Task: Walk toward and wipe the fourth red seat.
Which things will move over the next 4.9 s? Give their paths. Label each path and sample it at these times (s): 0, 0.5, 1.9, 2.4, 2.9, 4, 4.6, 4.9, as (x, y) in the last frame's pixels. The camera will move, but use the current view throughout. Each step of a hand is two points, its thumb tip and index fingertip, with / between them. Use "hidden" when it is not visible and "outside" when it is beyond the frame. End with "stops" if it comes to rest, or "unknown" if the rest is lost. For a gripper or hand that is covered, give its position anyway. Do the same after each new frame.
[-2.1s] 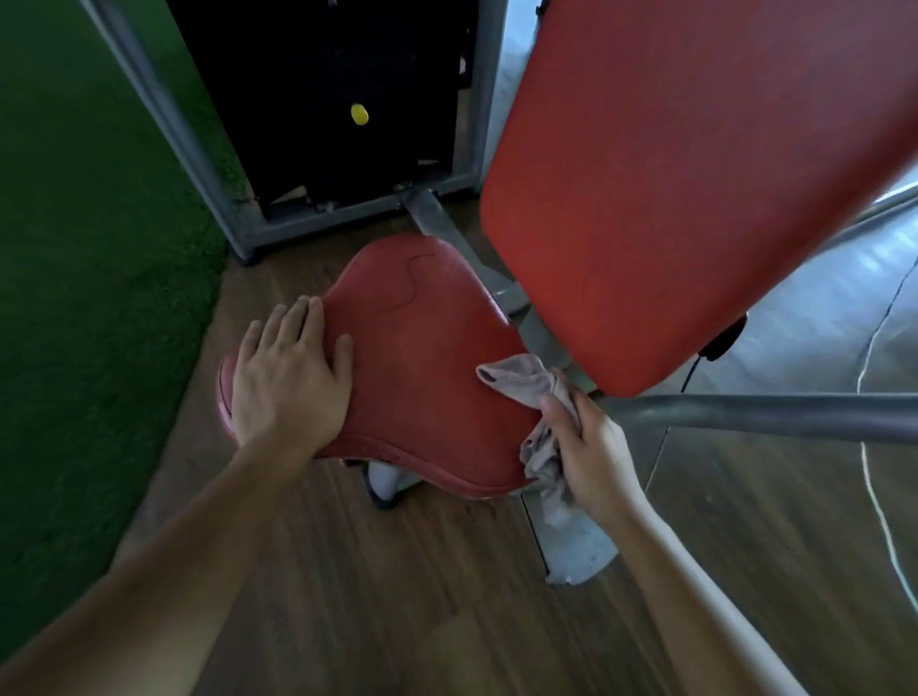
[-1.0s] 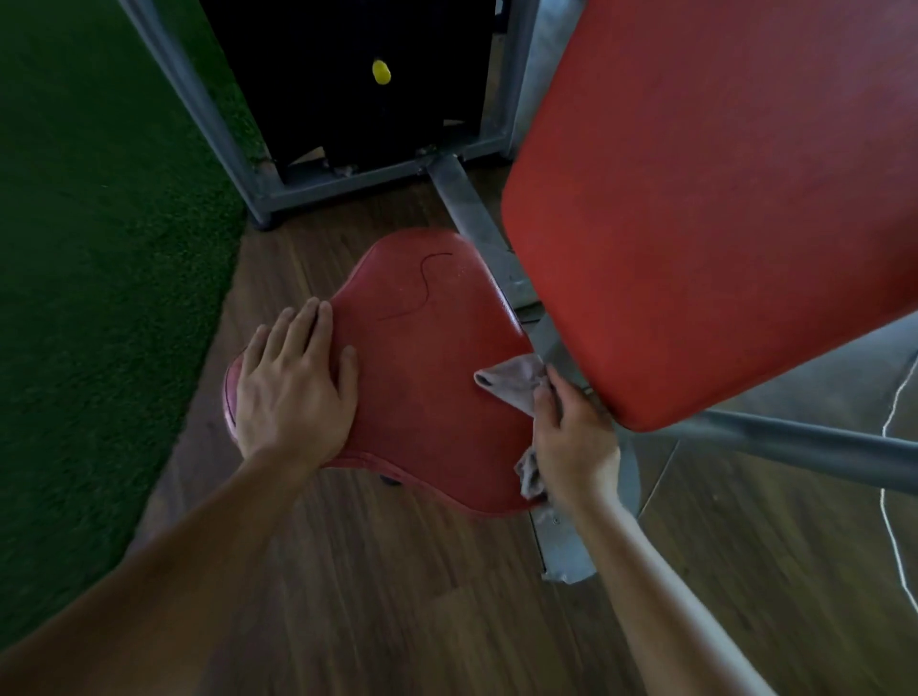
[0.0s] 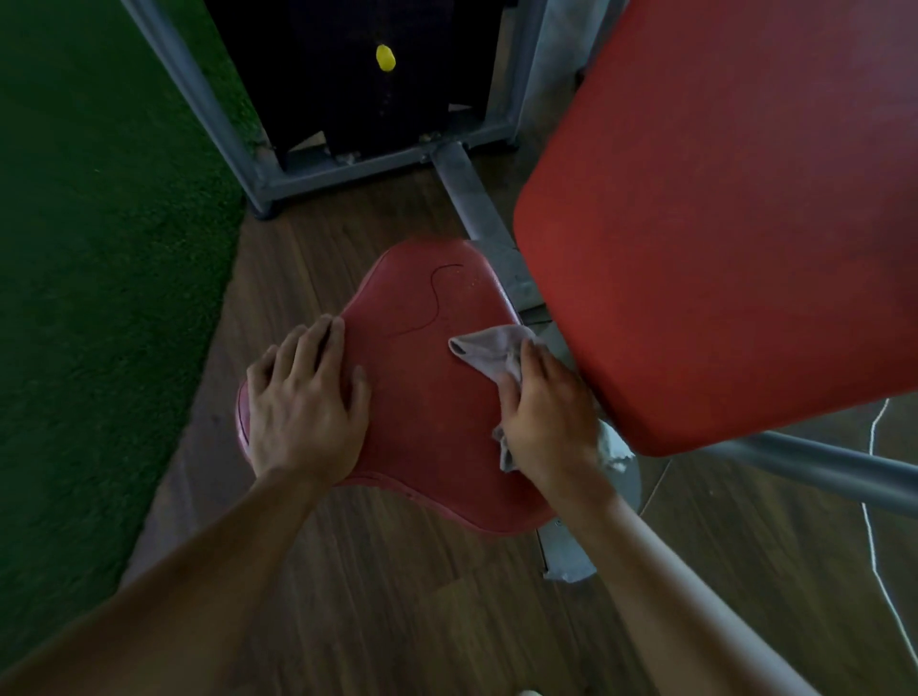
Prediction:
small grey towel: (509, 376) (511, 366) (474, 272) (466, 278) (435, 358) (424, 379) (424, 377) (414, 312)
left hand: (355, 365)/(328, 323) (352, 365)/(331, 321) (342, 359)/(331, 324) (342, 358)/(330, 321) (349, 371)/(327, 316) (316, 362)/(314, 326) stops
right hand: (505, 369)/(530, 344) (512, 364)/(531, 336) (475, 252)/(477, 244) (471, 253)/(473, 239) (413, 358)/(390, 311) (422, 359)/(405, 326) (418, 361)/(396, 331) (388, 274)/(369, 251)

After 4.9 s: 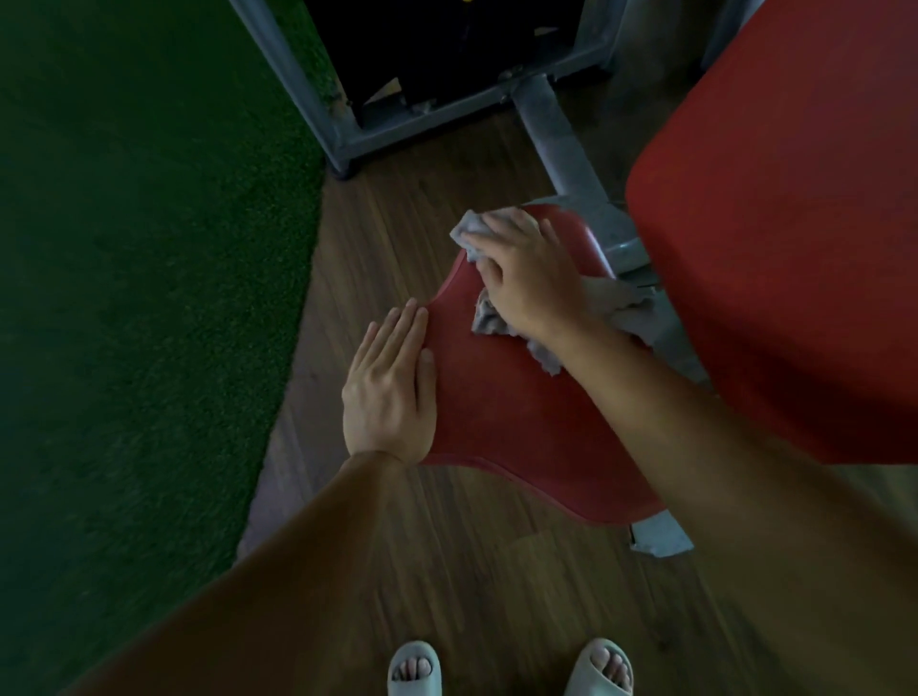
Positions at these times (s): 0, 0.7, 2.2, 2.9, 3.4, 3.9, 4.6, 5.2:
small grey towel: (509, 294) (517, 273) (559, 365) (558, 414) (537, 418) (478, 433) (493, 462) (430, 422)
left hand: (421, 347)/(415, 310) (421, 352)/(414, 310) (493, 298)/(518, 252) (510, 311)/(538, 263) (508, 315)/(535, 276) (481, 327)/(522, 296) (494, 420)/(534, 382) (439, 425)/(460, 383)
right hand: (484, 255)/(463, 231) (511, 261)/(489, 229) (568, 332)/(572, 295) (570, 377)/(581, 339) (527, 377)/(537, 370) (476, 386)/(484, 373) (572, 436)/(558, 416) (550, 416)/(597, 389)

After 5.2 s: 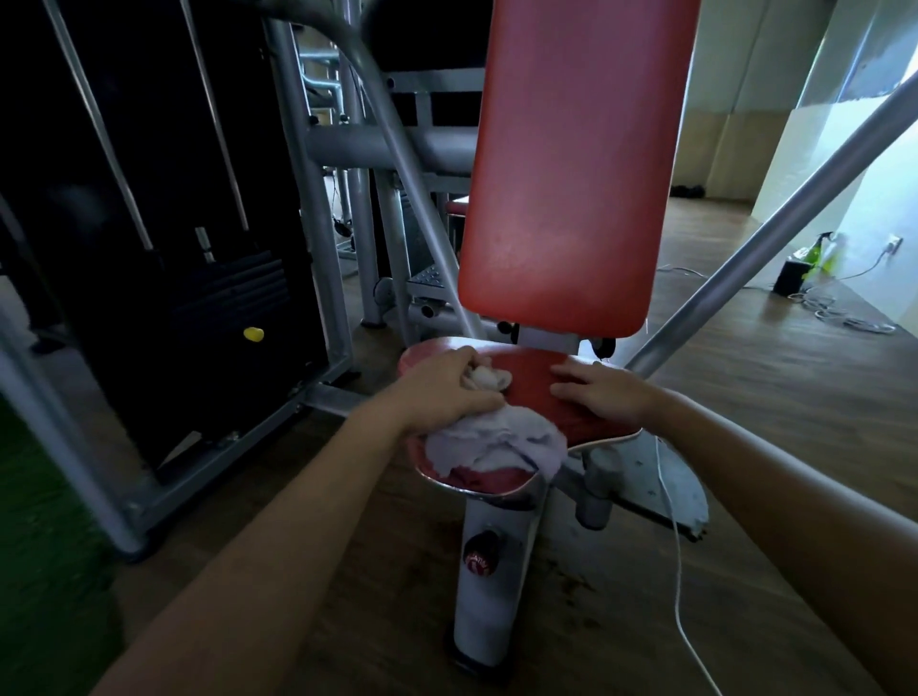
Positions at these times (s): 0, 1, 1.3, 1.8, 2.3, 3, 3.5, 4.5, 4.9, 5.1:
small grey towel: (495, 435) (498, 504) (468, 496) (472, 498) (486, 500) (471, 499) (452, 490) (429, 465) (425, 466) (418, 436)
left hand: (508, 404)/(490, 379) (484, 484)/(405, 452) (449, 471)/(389, 435) (462, 472)/(399, 436) (464, 478)/(403, 442) (452, 477)/(398, 438) (430, 462)/(400, 418) (405, 423)/(417, 394) (408, 426)/(420, 400) (408, 403)/(420, 386)
right hand: (549, 384)/(550, 366) (483, 389)/(465, 371) (480, 388)/(462, 371) (481, 392)/(464, 373) (494, 394)/(475, 374) (472, 399)/(467, 376) (452, 376)/(475, 388) (457, 365)/(458, 347) stops

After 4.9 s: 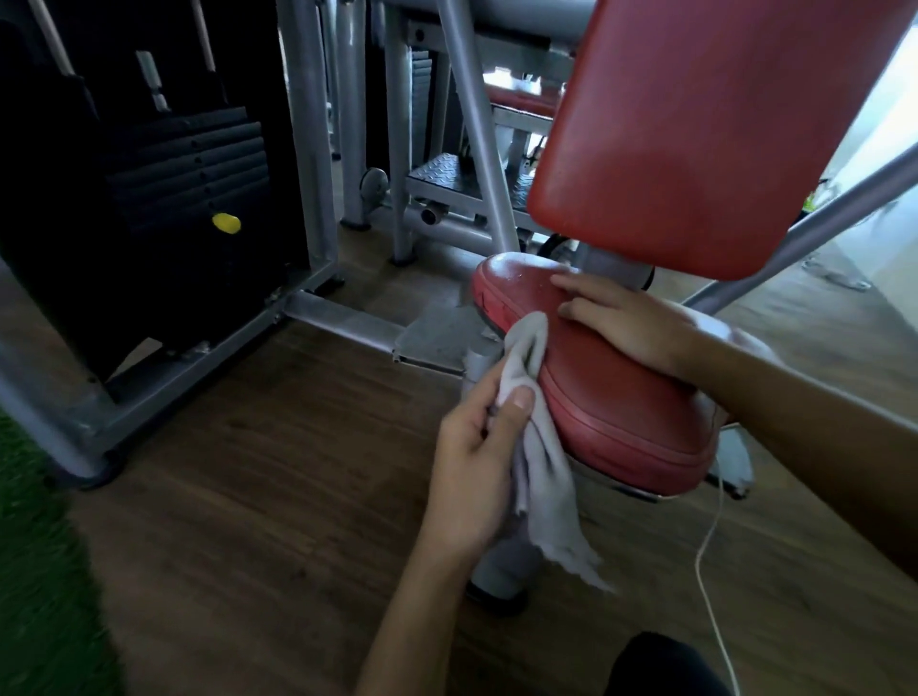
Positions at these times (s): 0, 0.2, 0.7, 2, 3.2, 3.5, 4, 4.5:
small grey towel: (539, 438) (505, 389) (526, 447) (524, 410) (506, 353) (499, 344) (494, 342) (486, 323)
left hand: (520, 384)/(526, 347) (498, 346)/(503, 322) (513, 409)/(518, 357) (509, 370)/(529, 342) (482, 304)/(472, 288) (484, 313)/(477, 291) (479, 309)/(484, 292) (473, 287)/(479, 268)
right hand: (552, 305)/(547, 274) (551, 304)/(545, 273) (553, 303)/(542, 271) (551, 296)/(540, 273) (542, 277)/(534, 257) (544, 276)/(533, 254) (546, 281)/(531, 263) (542, 284)/(532, 267)

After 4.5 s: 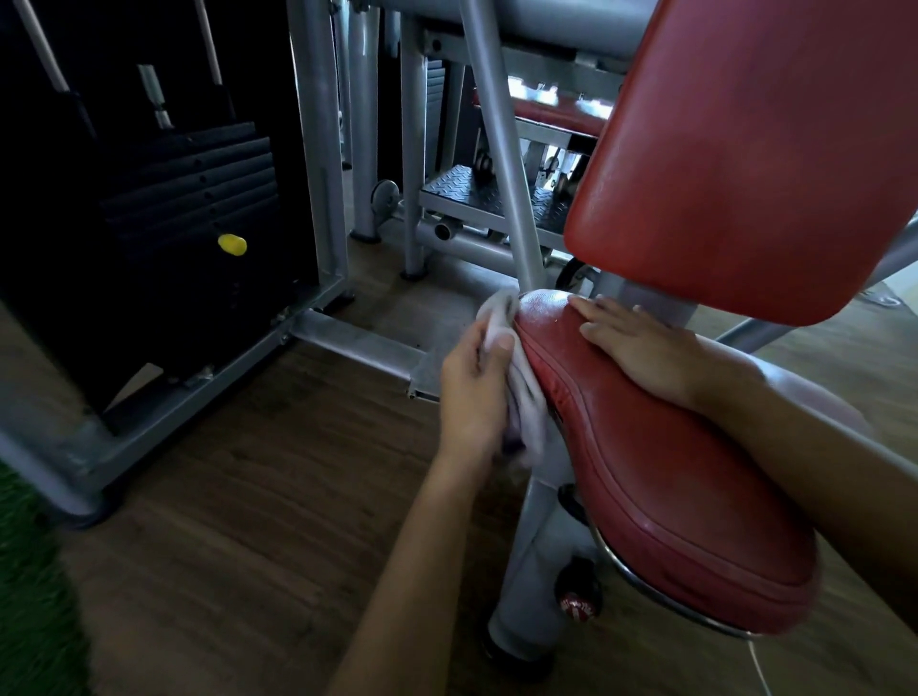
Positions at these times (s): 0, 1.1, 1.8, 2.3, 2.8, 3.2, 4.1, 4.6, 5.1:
small grey towel: (519, 376) (540, 384) (519, 372) (529, 398) (552, 416) (664, 391) (678, 357) (685, 335) outside
left hand: (506, 336)/(511, 312) (527, 338)/(533, 302) (510, 306)/(524, 289) (562, 323)/(567, 311) (646, 340)/(613, 358) (743, 306)/(680, 312) (624, 322)/(619, 300) (633, 361)/(570, 326) (894, 190)/(893, 240)
right hand: (582, 330)/(567, 306) (581, 323)/(569, 294) (582, 322)/(568, 297) (627, 291)/(606, 290) (817, 312)/(766, 319) (828, 311)/(755, 317) (682, 361)/(676, 323) (702, 348)/(691, 308) outside

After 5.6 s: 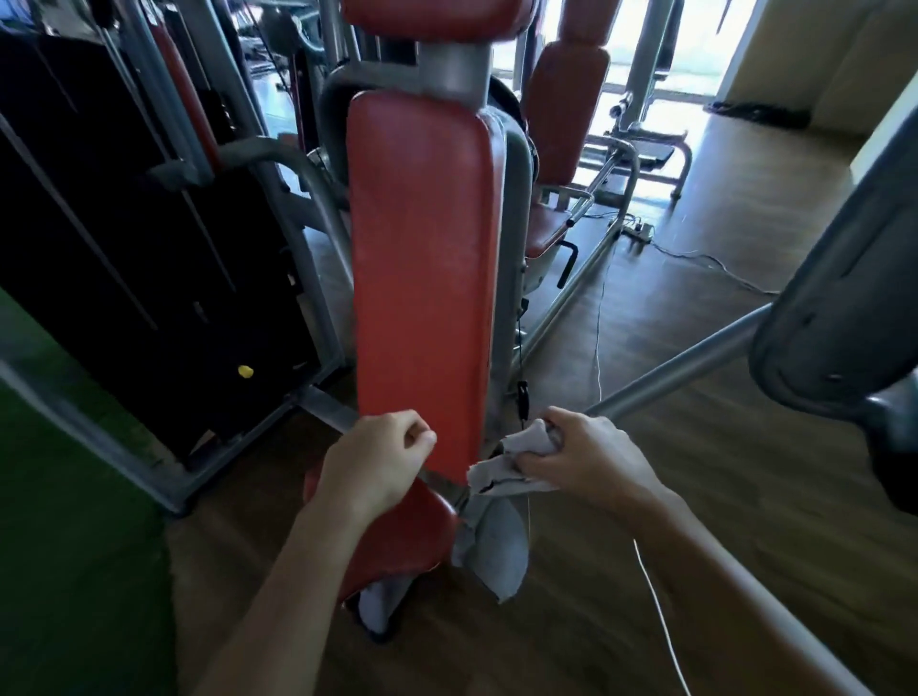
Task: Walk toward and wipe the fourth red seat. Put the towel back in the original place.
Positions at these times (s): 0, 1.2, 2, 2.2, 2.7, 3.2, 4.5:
small grey towel: (514, 459) outside outside outside outside (869, 109) (782, 67)
left hand: (433, 426)/(430, 440) outside outside outside outside (815, 97)/(804, 105) (761, 59)/(752, 69)
right hand: (521, 450)/(542, 443) outside outside outside outside (870, 105)/(883, 108) (785, 57)/(785, 64)

